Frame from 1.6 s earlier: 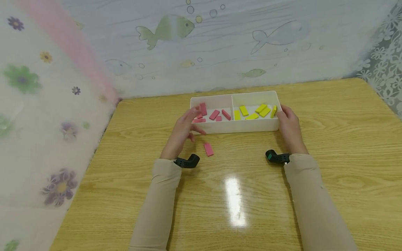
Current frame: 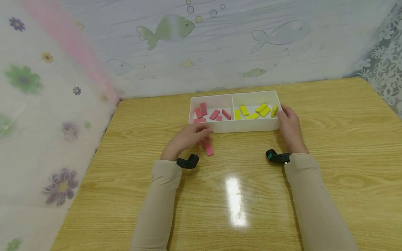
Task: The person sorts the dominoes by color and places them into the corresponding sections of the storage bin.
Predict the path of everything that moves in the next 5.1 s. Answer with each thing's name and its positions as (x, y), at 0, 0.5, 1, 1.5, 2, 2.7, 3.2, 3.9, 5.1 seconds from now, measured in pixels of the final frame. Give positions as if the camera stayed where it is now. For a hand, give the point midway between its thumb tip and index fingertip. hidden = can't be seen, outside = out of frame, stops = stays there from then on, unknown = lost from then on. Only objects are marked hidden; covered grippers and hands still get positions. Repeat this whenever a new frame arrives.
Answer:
pink domino: (209, 149) (209, 149) (211, 151) (213, 146) (212, 145) (210, 143) (209, 142) (206, 146) (208, 141)
left hand: (210, 133) (207, 138) (213, 144) (213, 144) (212, 144) (212, 143) (210, 142) (209, 138) (213, 134)

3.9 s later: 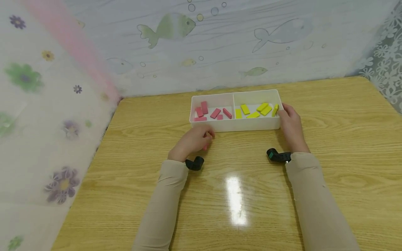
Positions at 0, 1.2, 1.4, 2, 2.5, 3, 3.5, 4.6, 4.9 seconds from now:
pink domino: (207, 145) (209, 140) (211, 140) (213, 136) (208, 118) (205, 109) stops
left hand: (210, 137) (214, 133) (211, 132) (210, 131) (206, 118) (200, 112) (200, 113) (199, 109) (198, 110)

